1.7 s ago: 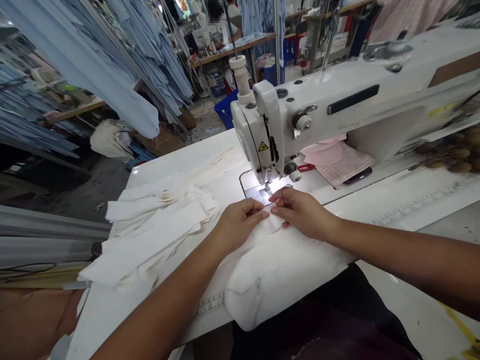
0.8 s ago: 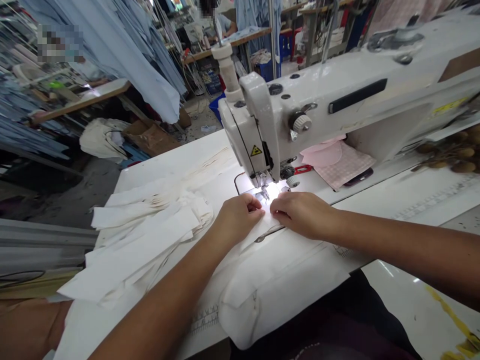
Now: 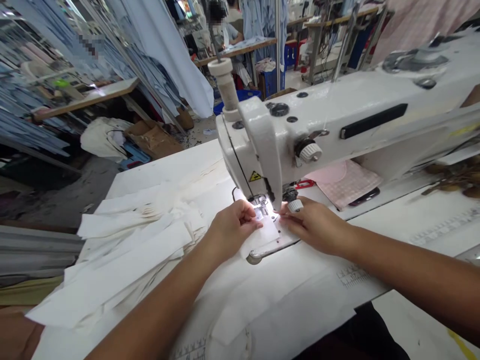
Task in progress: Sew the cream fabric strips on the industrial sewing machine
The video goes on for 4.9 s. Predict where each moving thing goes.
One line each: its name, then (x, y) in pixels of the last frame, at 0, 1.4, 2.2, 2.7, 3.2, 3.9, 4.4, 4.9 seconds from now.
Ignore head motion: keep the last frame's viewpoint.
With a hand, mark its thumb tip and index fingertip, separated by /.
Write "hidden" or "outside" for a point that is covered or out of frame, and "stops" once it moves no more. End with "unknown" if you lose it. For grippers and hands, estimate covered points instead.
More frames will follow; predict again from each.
cream fabric strip: (263, 305) (259, 310) (261, 303) (260, 294) (271, 285) (266, 301) (263, 303) (262, 304)
left hand: (260, 223)/(253, 222) (261, 222)/(260, 233) (257, 216)/(255, 221) (256, 214)/(251, 221) unknown

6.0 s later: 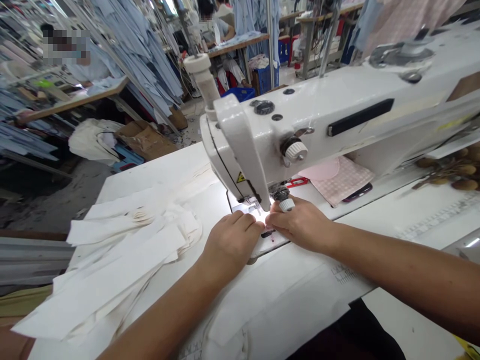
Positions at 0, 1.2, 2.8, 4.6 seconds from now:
cream fabric strip: (259, 305) (256, 297) (261, 329) hidden
cream fabric strip: (105, 278) (105, 278) (105, 278) (274, 293)
left hand: (253, 227)/(261, 231) (250, 221)/(259, 219) (170, 298)/(169, 292) outside
right hand: (272, 219)/(273, 226) (267, 222)/(271, 222) (294, 324)/(284, 321) (357, 345)/(330, 326)

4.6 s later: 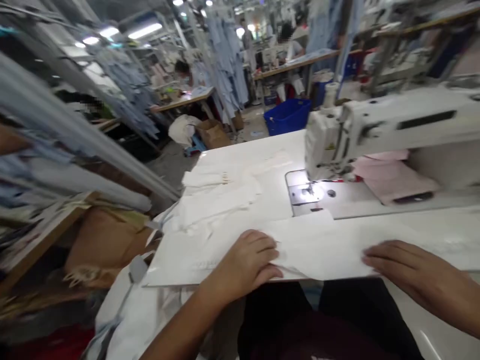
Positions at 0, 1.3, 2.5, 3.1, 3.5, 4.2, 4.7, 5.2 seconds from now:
cream fabric strip: (315, 246) (310, 250) (307, 249) (312, 253) (326, 241) (291, 243) (300, 252) (301, 256)
left hand: (283, 272)/(280, 261) (324, 212)/(320, 219) (328, 213)/(331, 215) (339, 217)/(341, 222) (321, 247)/(323, 232) (265, 214)/(260, 198) (314, 200)/(314, 199) (311, 196)/(308, 201)
right hand: (387, 272)/(364, 266) (372, 240)/(361, 241) (343, 216)/(339, 206) (343, 219)/(339, 220) (361, 211)/(363, 216) (331, 195)/(338, 201) (310, 203)/(315, 205) (318, 199)/(317, 196)

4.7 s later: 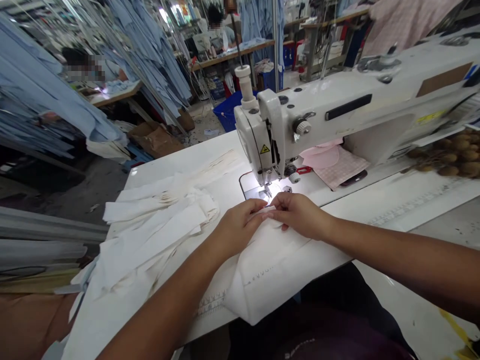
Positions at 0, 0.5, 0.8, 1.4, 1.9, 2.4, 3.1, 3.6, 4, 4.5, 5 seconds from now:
cream fabric strip: (270, 265) (274, 264) (274, 263) (269, 264) (267, 257) (269, 254) (269, 263) stops
left hand: (268, 212)/(269, 207) (265, 206)/(263, 211) (265, 203)/(264, 208) (263, 197)/(256, 195) (262, 192)/(255, 189) (262, 191)/(255, 193) (264, 201)/(266, 207) (267, 198)/(271, 202) (269, 196)/(268, 202) (270, 196)/(268, 201) (267, 206)/(274, 210)
right hand: (264, 215)/(271, 215) (273, 207)/(272, 203) (276, 207)/(273, 199) (277, 204)/(279, 211) (280, 202)/(276, 207) (280, 200)/(275, 205) (277, 204)/(272, 202) (275, 198)/(275, 201) (275, 196)/(275, 199) (276, 197)/(275, 199) (281, 205)/(280, 209)

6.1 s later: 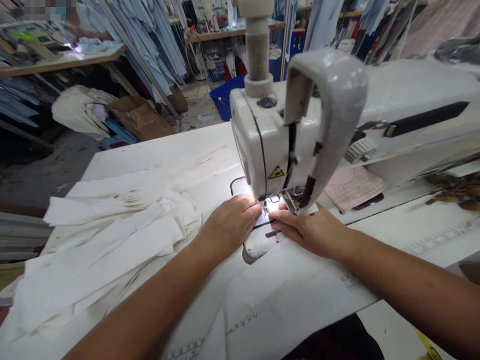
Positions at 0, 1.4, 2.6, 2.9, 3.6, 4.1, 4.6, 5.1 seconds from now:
cream fabric strip: (255, 305) (270, 346) hidden hidden hidden hidden hidden hidden
cream fabric strip: (97, 270) outside (314, 351) outside (279, 357) stops
white ribbed thread tension knob: (361, 150) (361, 150) (361, 150) (361, 150) (311, 140) (311, 136) (315, 137) (317, 138)
left hand: (256, 212)/(257, 224) (65, 259)/(70, 249) (309, 316)/(317, 301) (310, 316)/(324, 307) (296, 302)/(303, 293) (298, 305)/(305, 296) stops
right hand: (274, 225)/(270, 219) (344, 306)/(321, 285) (340, 332)/(317, 321) (339, 329)/(317, 302) unknown

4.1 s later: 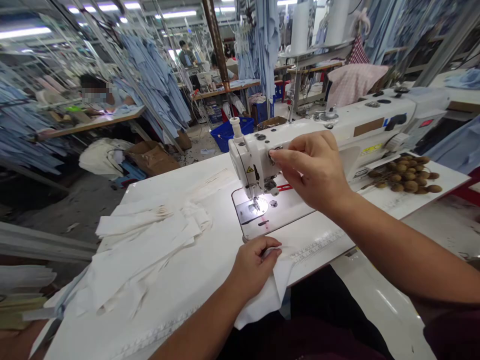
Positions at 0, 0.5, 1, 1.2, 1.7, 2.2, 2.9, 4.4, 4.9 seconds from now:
cream fabric strip: (269, 290) (269, 289) (269, 290) (268, 289) (269, 290) (268, 290) (268, 290) (270, 282) (294, 243)
left hand: (276, 250)/(281, 247) (277, 250)/(281, 247) (276, 251)/(281, 248) (276, 252)/(281, 249) (276, 252)/(281, 249) (276, 252)/(281, 248) (276, 251)/(281, 249) (279, 245)/(280, 253) (266, 291)/(278, 276)
right hand: (282, 159)/(273, 156) (281, 157)/(274, 150) (275, 160)/(278, 154) (272, 163)/(280, 158) (273, 162)/(277, 157) (273, 162)/(273, 154) (273, 164)/(272, 155) (282, 239)/(274, 235) (314, 208)/(315, 216)

